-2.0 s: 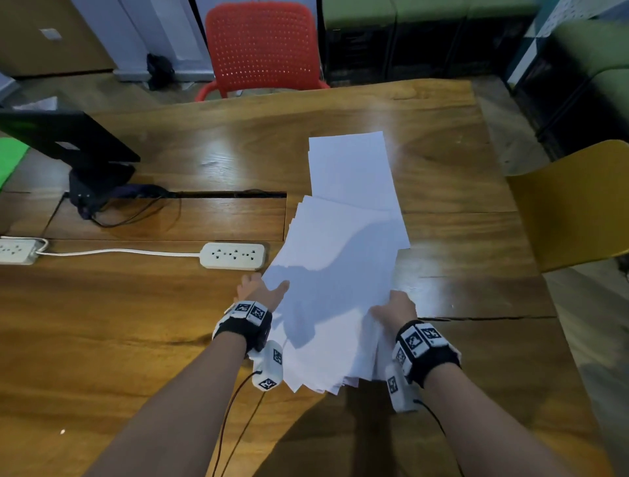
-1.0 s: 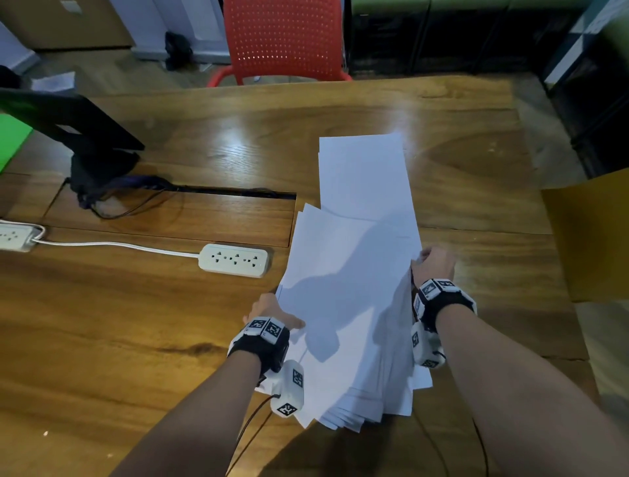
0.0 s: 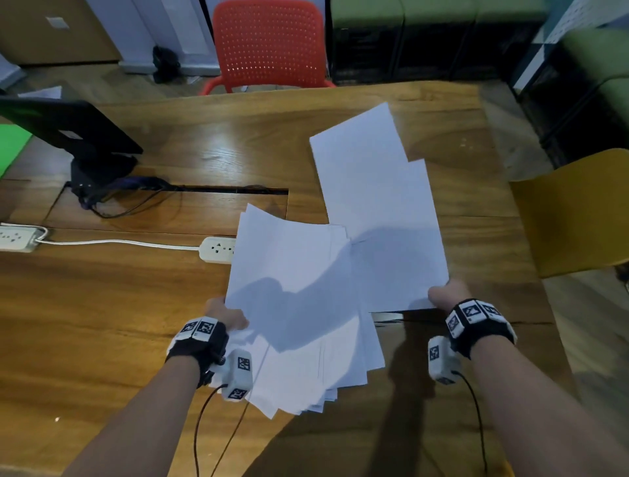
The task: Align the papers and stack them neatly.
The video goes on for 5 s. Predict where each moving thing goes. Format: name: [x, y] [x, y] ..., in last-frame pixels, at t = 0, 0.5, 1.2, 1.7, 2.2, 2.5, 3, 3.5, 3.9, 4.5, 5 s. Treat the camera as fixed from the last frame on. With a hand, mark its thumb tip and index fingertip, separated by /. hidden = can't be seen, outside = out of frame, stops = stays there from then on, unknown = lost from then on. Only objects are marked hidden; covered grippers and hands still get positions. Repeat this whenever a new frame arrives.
stack of white papers: [297, 310] [310, 311] [314, 308] [310, 310] [310, 310] [310, 311] [307, 324] [309, 341] [315, 352] [335, 350] [336, 342]
pair of loose white sheets: [380, 211] [371, 208] [357, 203] [387, 243] [386, 243] [401, 220] [416, 214] [366, 233] [338, 327] [346, 329] hidden
left hand: [241, 327]/[237, 316] [257, 316]/[256, 313] [261, 314]/[260, 310] [259, 311]/[261, 310] [258, 317]/[260, 311] [261, 308]/[261, 314] [254, 340]/[259, 328] [269, 353]/[274, 335] [312, 346]/[276, 322] [293, 341]/[269, 323] [294, 328]/[281, 326]
right hand: [434, 295]/[436, 290] [387, 236]/[385, 217] [374, 221]/[389, 198] [405, 235]/[438, 245] [408, 242]/[409, 244] [439, 210]/[438, 202] [470, 220]/[469, 202] [427, 224]/[433, 198] [395, 316]/[394, 288] [401, 337]/[410, 340] [389, 346]/[425, 325]

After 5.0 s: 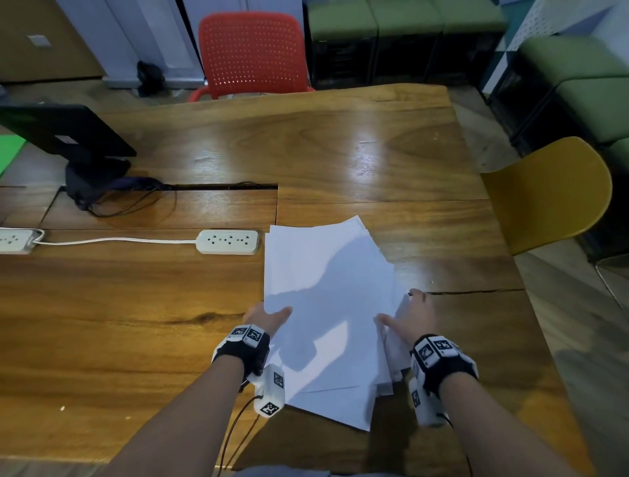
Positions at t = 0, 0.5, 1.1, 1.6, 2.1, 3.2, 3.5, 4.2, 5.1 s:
stack of white papers: [329, 317] [342, 319] [333, 307] [358, 171] [348, 222] [353, 210] [358, 213] [347, 231] [367, 246]
left hand: [290, 305]/[278, 307] [309, 317]/[306, 307] [305, 295]/[289, 291] [317, 224]/[301, 205] [294, 222]/[294, 195] [317, 144]/[260, 140] [335, 150]/[267, 133] [311, 242]/[302, 227] unknown
right hand: [378, 316]/[410, 296] [374, 321]/[379, 313] [372, 318]/[372, 305] [395, 223]/[407, 204] [386, 234]/[394, 211] [372, 226]/[382, 207] [375, 236]/[385, 208] [377, 254]/[385, 239] unknown

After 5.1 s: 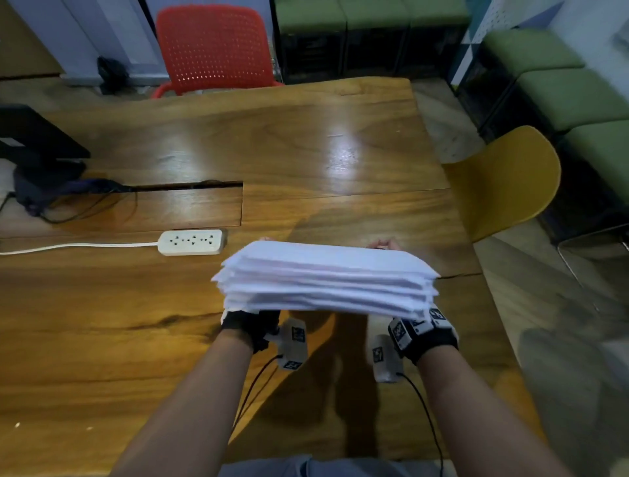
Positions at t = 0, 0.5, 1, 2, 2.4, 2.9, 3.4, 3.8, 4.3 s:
stack of white papers: [324, 239] [334, 246] [332, 222] [328, 222] [339, 226] [321, 214] [326, 227] [323, 226] [323, 241]

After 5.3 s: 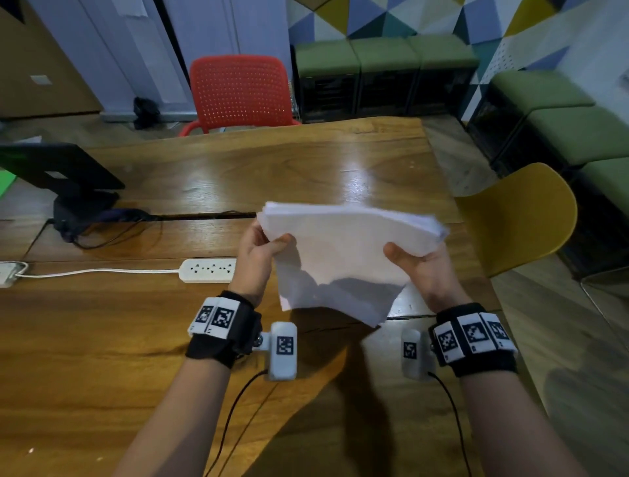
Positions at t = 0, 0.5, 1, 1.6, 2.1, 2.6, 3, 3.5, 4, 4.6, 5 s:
stack of white papers: [346, 256] [344, 260] [341, 261] [339, 261] [339, 255] [338, 255] [347, 257] [374, 255] [366, 250] [340, 271] [341, 286]
left hand: [292, 239]/[289, 219] [290, 213]/[277, 215] [302, 227]/[272, 203] [283, 250]/[274, 228] [274, 231]/[285, 206] [272, 229]/[278, 207] [314, 234]/[316, 218] [280, 254]/[275, 240] [267, 254]/[260, 244] [273, 284]/[266, 275] [265, 262]/[264, 259]
right hand: [384, 247]/[391, 226] [391, 236]/[416, 209] [406, 241]/[406, 218] [395, 257]/[406, 221] [404, 225]/[405, 196] [396, 222]/[397, 202] [368, 233]/[375, 213] [426, 233]/[423, 227] [431, 234]/[431, 224] [398, 279]/[405, 268] [424, 279]/[425, 270]

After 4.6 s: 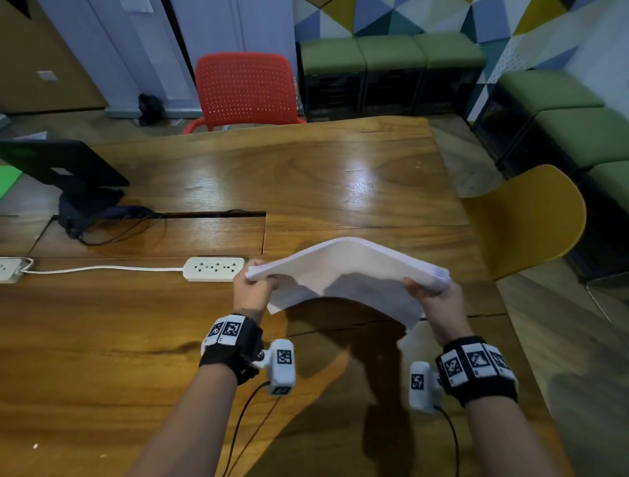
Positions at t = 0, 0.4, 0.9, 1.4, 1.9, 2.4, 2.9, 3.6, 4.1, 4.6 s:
stack of white papers: [346, 272] [347, 288] [343, 281] [352, 260] [348, 261] [347, 262] [349, 257] [346, 252] [339, 250] [341, 256]
left hand: [278, 284]/[271, 275] [270, 262]/[269, 259] [352, 228]/[349, 226] [292, 232]/[294, 222] [291, 235]/[293, 224] [284, 222]/[281, 200] [277, 215]/[270, 186] [304, 288]/[301, 286] [302, 308]/[307, 293] [306, 299]/[299, 281]
right hand: [404, 281]/[411, 270] [431, 282]/[432, 274] [360, 261]/[370, 278] [390, 253]/[393, 239] [392, 235]/[395, 221] [429, 224]/[422, 194] [429, 222]/[429, 212] [378, 304]/[375, 299] [384, 302]/[382, 297] [382, 288]/[387, 270]

